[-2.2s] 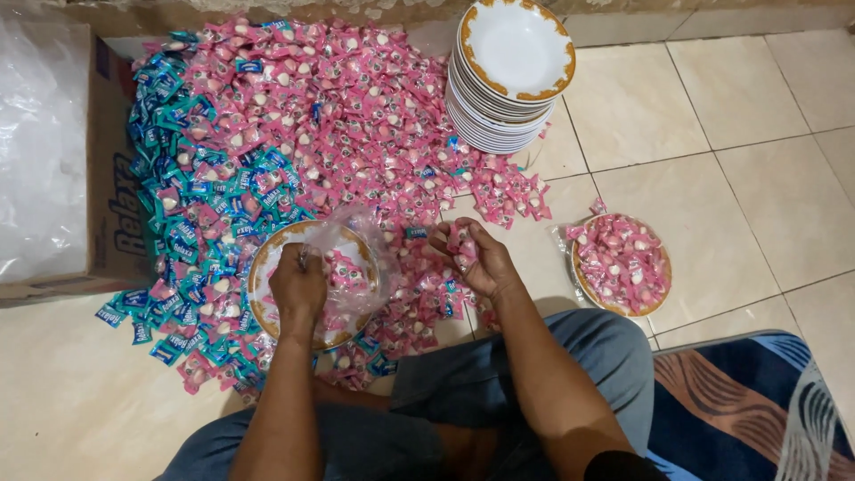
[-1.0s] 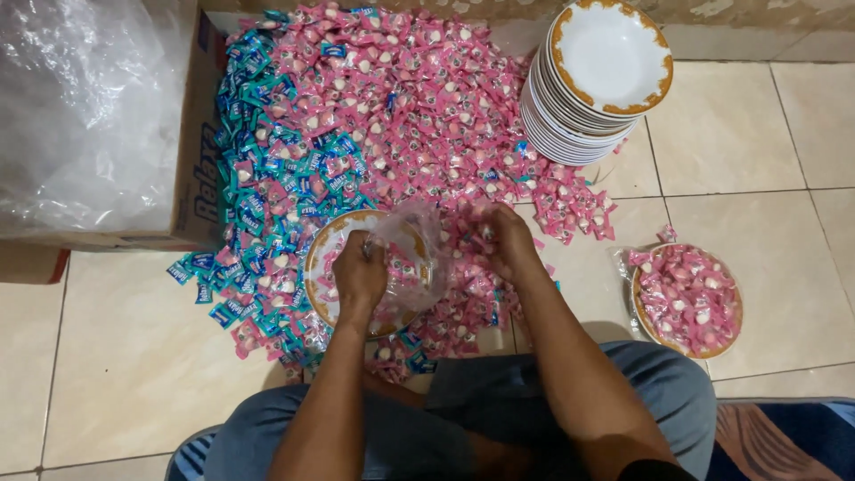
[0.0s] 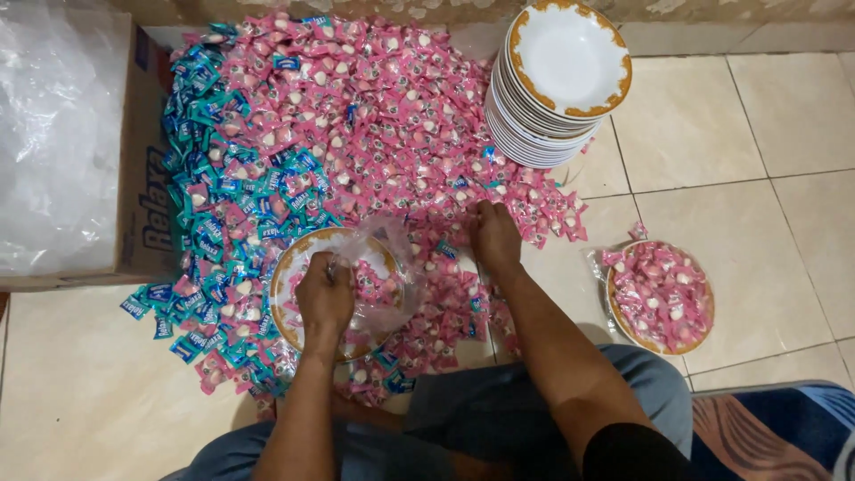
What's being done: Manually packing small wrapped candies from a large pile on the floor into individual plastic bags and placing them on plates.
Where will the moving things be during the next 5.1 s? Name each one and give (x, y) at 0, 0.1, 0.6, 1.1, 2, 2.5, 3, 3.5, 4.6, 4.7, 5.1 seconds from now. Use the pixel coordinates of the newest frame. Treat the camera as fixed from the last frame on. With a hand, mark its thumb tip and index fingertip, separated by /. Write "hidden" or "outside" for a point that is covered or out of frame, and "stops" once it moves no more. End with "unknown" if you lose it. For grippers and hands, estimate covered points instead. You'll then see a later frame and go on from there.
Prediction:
handful of pink candies: hidden hidden hidden (480, 248) (464, 257) (394, 265) hidden hidden hidden hidden hidden
right hand: (473, 223)/(477, 214) (448, 211)/(457, 193) (446, 218)/(440, 198) (482, 246)/(478, 224) (459, 269)/(461, 252) (397, 269)/(397, 252) (381, 262)/(373, 255) (472, 261)/(479, 247) (506, 243)/(500, 248) (506, 245)/(504, 251) (503, 242)/(509, 250)

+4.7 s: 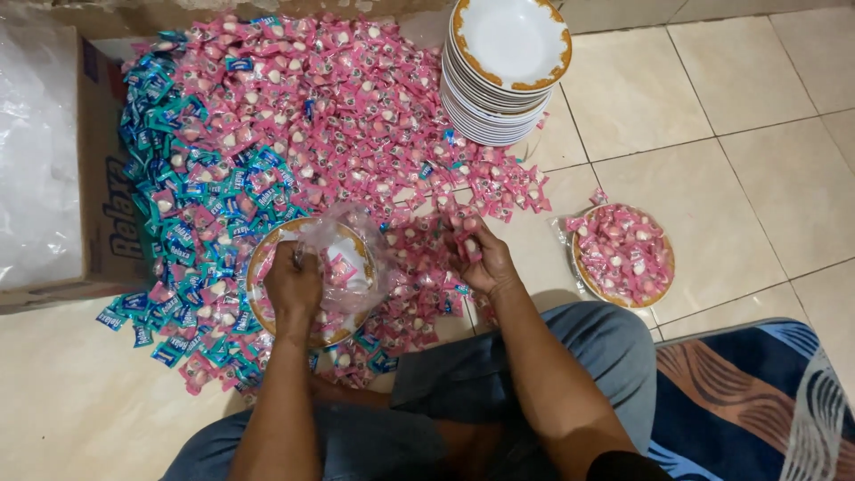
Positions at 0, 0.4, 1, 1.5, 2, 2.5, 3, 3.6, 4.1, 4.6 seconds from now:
handful of pink candies: (466, 240) (466, 235) (457, 231) (436, 227) hidden hidden hidden hidden hidden hidden
handful of pink candies: hidden hidden hidden hidden hidden hidden (442, 207) (458, 212) (456, 219) (445, 250)
right hand: (469, 220)/(468, 225) (463, 215)/(470, 222) (461, 211)/(453, 204) (468, 187)/(416, 201) (380, 222)/(377, 219) (376, 210)/(371, 193) (453, 196)/(445, 183) (492, 196)/(463, 187) (480, 192)/(457, 200) (439, 266)/(448, 253)

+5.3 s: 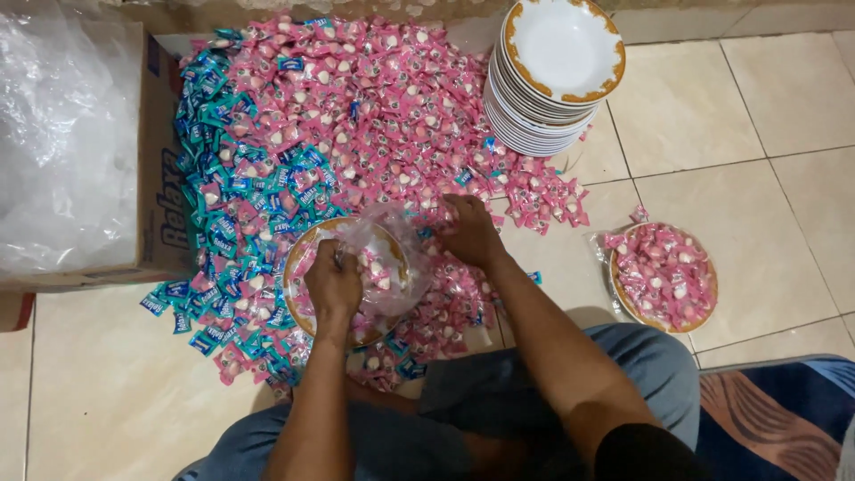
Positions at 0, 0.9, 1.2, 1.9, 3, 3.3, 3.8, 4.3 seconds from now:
right hand: (443, 237)/(444, 202) (501, 232)/(497, 202) (527, 227)/(503, 207) (530, 218)/(492, 225) (478, 225)/(477, 224) (374, 255)/(371, 248) (440, 262)/(451, 223) (472, 229)/(473, 224)

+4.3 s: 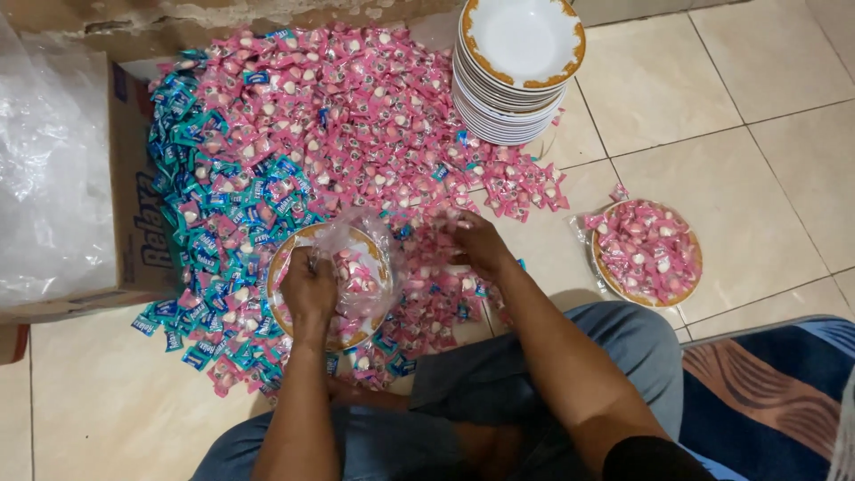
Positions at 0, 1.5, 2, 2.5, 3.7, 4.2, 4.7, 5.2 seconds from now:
handful of pink candies: (454, 224) (447, 241) hidden hidden hidden hidden hidden hidden
handful of pink candies: hidden hidden hidden hidden (458, 240) (458, 265) hidden hidden
right hand: (445, 224)/(447, 220) (443, 227)/(441, 224) (305, 267)/(319, 290) (411, 233)/(419, 210) (466, 236)/(448, 215) (450, 273)/(454, 264) (334, 266)/(337, 255) (377, 210)/(367, 201)

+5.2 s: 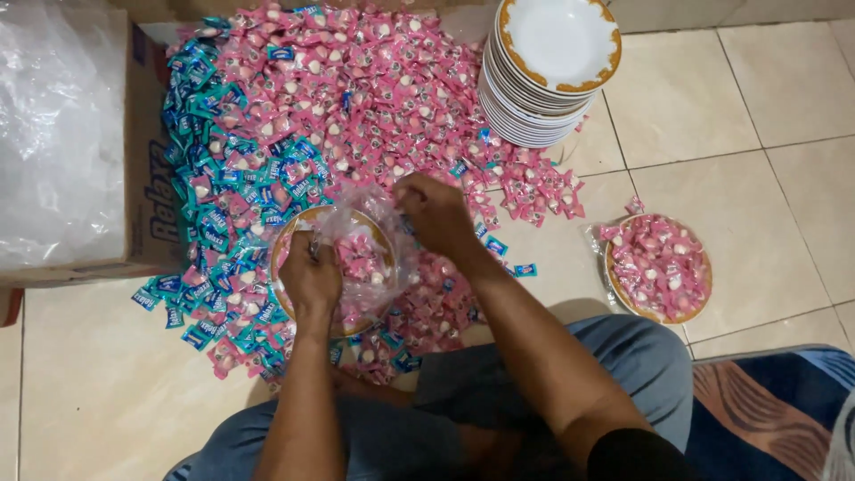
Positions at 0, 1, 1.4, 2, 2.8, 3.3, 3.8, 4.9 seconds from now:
handful of pink candies: hidden (486, 243) (486, 250) (470, 257) hidden hidden hidden hidden
handful of pink candies: hidden hidden hidden hidden hidden hidden (492, 231) (472, 234)
right hand: (401, 201)/(391, 191) (500, 228)/(473, 208) (530, 208)/(470, 210) (464, 261)/(471, 260) (346, 252)/(343, 277) (433, 247)/(433, 228) (499, 220)/(482, 213) (469, 220)/(472, 221)

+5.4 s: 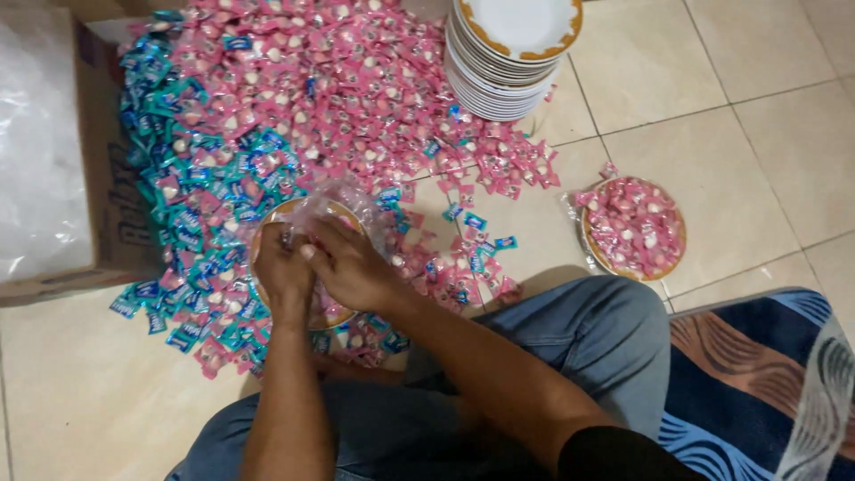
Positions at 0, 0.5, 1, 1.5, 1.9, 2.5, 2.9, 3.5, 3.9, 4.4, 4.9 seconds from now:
clear plastic bag with gold-rimmed plate inside: (322, 254) (325, 255) (324, 254) (323, 254) (325, 255) (312, 257) (314, 250) (322, 256) (327, 258) (389, 249) (432, 295)
handful of pink candies: hidden hidden hidden (461, 215) (472, 210) (326, 240) (320, 243) hidden hidden hidden hidden
left hand: (299, 233)/(294, 232) (304, 237)/(301, 235) (303, 233)/(301, 235) (307, 234)/(304, 233) (305, 236)/(303, 232) (306, 230)/(304, 230) (298, 229)/(295, 228) (265, 237)/(257, 233) (241, 213)/(236, 221) (321, 197)/(311, 205) (368, 231)/(367, 197)
right hand: (317, 250)/(312, 222) (455, 245)/(457, 228) (408, 265)/(404, 252) (465, 201)/(446, 197) (483, 199)/(449, 188) (319, 264)/(314, 234) (323, 259)/(300, 232) (391, 196)/(387, 186) (409, 184)/(402, 157) (399, 263)/(398, 266) (483, 258)/(469, 271)

